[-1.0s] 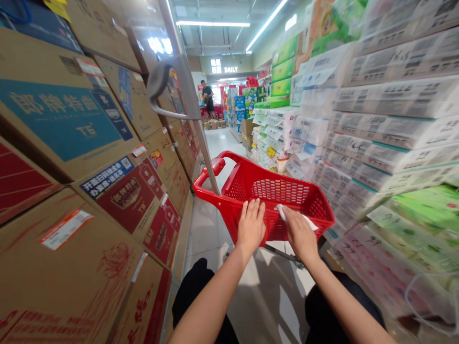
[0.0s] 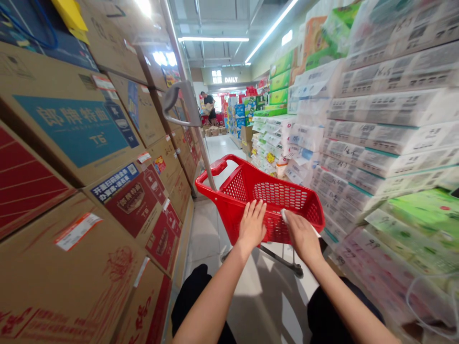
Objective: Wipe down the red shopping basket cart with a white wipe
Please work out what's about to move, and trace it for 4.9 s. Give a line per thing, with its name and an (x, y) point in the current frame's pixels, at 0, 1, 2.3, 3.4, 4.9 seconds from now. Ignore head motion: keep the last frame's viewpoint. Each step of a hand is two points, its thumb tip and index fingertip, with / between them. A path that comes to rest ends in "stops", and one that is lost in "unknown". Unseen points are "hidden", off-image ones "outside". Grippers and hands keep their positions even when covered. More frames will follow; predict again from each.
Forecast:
red shopping basket cart: (260, 201) (259, 201) (256, 204) (242, 201) (245, 202)
white wipe: (294, 219) (277, 218) (304, 229) (274, 230) (274, 232)
left hand: (264, 225)/(267, 204) (263, 231)/(272, 209) (272, 235)/(277, 210) (253, 234)/(257, 213) (263, 228)/(254, 208)
right hand: (292, 227)/(285, 211) (283, 229)/(276, 213) (306, 237)/(302, 224) (278, 241)/(269, 225) (283, 246)/(271, 233)

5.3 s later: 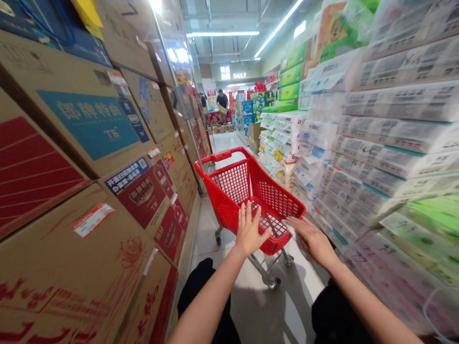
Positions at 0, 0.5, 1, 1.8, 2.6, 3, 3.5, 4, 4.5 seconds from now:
red shopping basket cart: (251, 199) (253, 200) (254, 200) (254, 205) (261, 199) (264, 197) stops
white wipe: (290, 226) (277, 234) (280, 230) (275, 240) (265, 240) (278, 216) (279, 210) (282, 206) (274, 213)
left hand: (268, 230)/(261, 208) (261, 229)/(258, 207) (280, 242)/(273, 217) (255, 239)/(255, 218) (269, 242)/(260, 214) (272, 244)/(261, 213) (271, 243)/(260, 212) (268, 240)/(262, 214) (263, 239)/(260, 214)
right hand: (298, 233)/(286, 222) (287, 243)/(274, 231) (287, 243)/(278, 228) (283, 248)/(270, 236) (275, 247)/(261, 236) (286, 222)/(274, 211) (287, 216)/(278, 205) (290, 209)/(279, 200) (287, 218)/(275, 207)

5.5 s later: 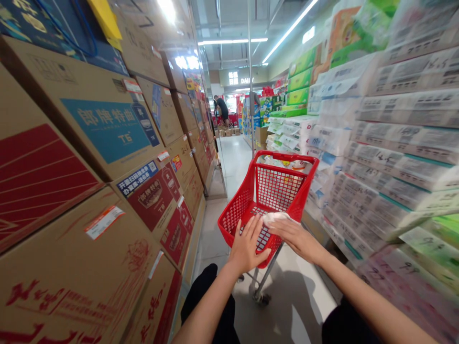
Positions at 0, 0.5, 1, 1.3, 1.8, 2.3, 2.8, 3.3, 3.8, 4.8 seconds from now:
red shopping basket cart: (268, 204) (267, 204) (268, 205) (269, 205) (277, 209) (285, 211) stops
white wipe: (275, 219) (274, 222) (278, 222) (285, 215) (268, 226) (320, 211) (320, 210) (306, 214) (293, 223) (290, 227)
left hand: (268, 249)/(263, 220) (267, 248)/(261, 217) (261, 250)/(256, 218) (258, 244)/(253, 215) (256, 234)/(251, 213) (264, 240)/(260, 217) (262, 239)/(260, 215) (269, 247)/(269, 222) (273, 253)/(275, 227) (277, 252)/(269, 220)
right hand: (284, 237)/(270, 229) (274, 236)/(264, 232) (271, 234)/(262, 228) (275, 225)/(268, 221) (265, 240)/(251, 228) (311, 227)/(299, 209) (318, 225)/(303, 209) (309, 231)/(292, 216) (298, 241)/(280, 225) (293, 248)/(276, 229)

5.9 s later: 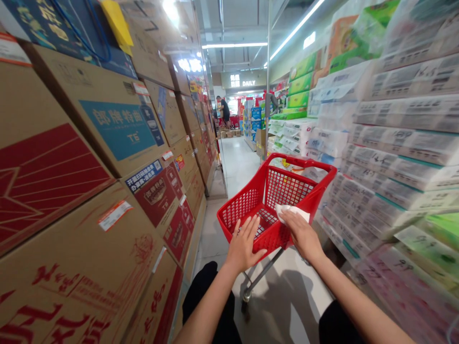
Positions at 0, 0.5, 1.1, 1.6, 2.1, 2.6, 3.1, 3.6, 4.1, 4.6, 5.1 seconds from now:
red shopping basket cart: (274, 205) (270, 205) (270, 205) (276, 204) (276, 200) (277, 201) (282, 203) (288, 206) (294, 209) (297, 213) (300, 214)
white wipe: (292, 213) (287, 211) (291, 223) (295, 237) (319, 234) (310, 237) (321, 241) (335, 245) (332, 241) (301, 220) (301, 219)
left hand: (266, 250)/(258, 219) (260, 250)/(254, 221) (253, 241)/(252, 219) (278, 255)/(273, 226) (265, 244)/(274, 221) (267, 235)/(276, 214) (282, 242)/(293, 221) (276, 232)/(283, 210) (266, 222)/(275, 201) (273, 225)/(279, 203) (265, 218)/(272, 197)
right hand: (293, 228)/(279, 214) (291, 225)/(278, 212) (298, 240)/(286, 225) (285, 253)/(276, 232) (315, 252)/(306, 232) (312, 261)/(300, 241) (312, 252)/(302, 229) (322, 259)/(311, 234) (325, 259)/(312, 235) (293, 231)/(284, 212) (292, 234)/(282, 213)

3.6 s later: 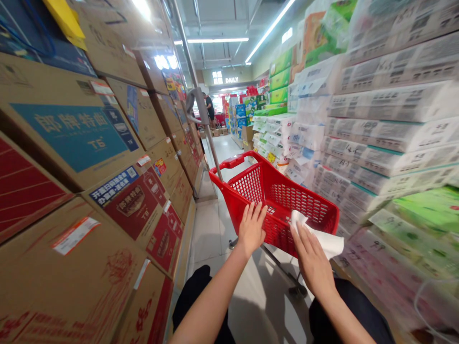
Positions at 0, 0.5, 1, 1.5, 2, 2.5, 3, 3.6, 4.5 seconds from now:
red shopping basket cart: (273, 203) (278, 206) (281, 209) (284, 210) (284, 211) (286, 211) (286, 211) (288, 215) (277, 204)
white wipe: (317, 237) (313, 234) (285, 216) (284, 215) (281, 213) (280, 213) (261, 202) (270, 208) (318, 238)
left hand: (263, 230)/(268, 207) (252, 221)/(259, 200) (259, 224)/(263, 201) (251, 218)/(256, 196) (248, 215)/(251, 193) (245, 210)/(249, 190) (242, 208)/(241, 186) (242, 213)/(247, 190) (268, 226)/(269, 203)
right hand: (306, 253)/(294, 230) (308, 252)/(294, 230) (277, 228)/(267, 210) (277, 231)/(265, 211) (277, 229)/(264, 210) (277, 232)/(263, 212) (257, 216)/(246, 201) (267, 224)/(254, 206) (307, 251)/(294, 228)

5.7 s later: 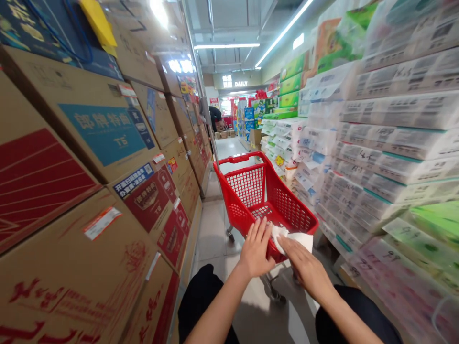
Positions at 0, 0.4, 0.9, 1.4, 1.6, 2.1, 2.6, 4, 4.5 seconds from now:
red shopping basket cart: (263, 203) (253, 203) (250, 205) (250, 207) (252, 206) (248, 205) (247, 202) (295, 211) (297, 211)
white wipe: (293, 241) (297, 228) (286, 239) (278, 237) (276, 226) (268, 228) (265, 213) (310, 209) (298, 215)
left hand: (268, 254)/(271, 223) (276, 247)/(258, 219) (256, 244)/(246, 219) (273, 257)/(265, 231) (275, 259)/(271, 233) (261, 251)/(263, 233) (250, 242)/(250, 222) (257, 231)/(246, 206) (260, 231)/(250, 206)
right hand: (298, 259)/(280, 240) (294, 239)/(284, 229) (276, 251)/(265, 238) (285, 253)/(269, 240) (286, 235)/(273, 224) (278, 236)/(265, 229) (269, 216)/(263, 215) (304, 221)/(290, 209) (298, 228)/(282, 215)

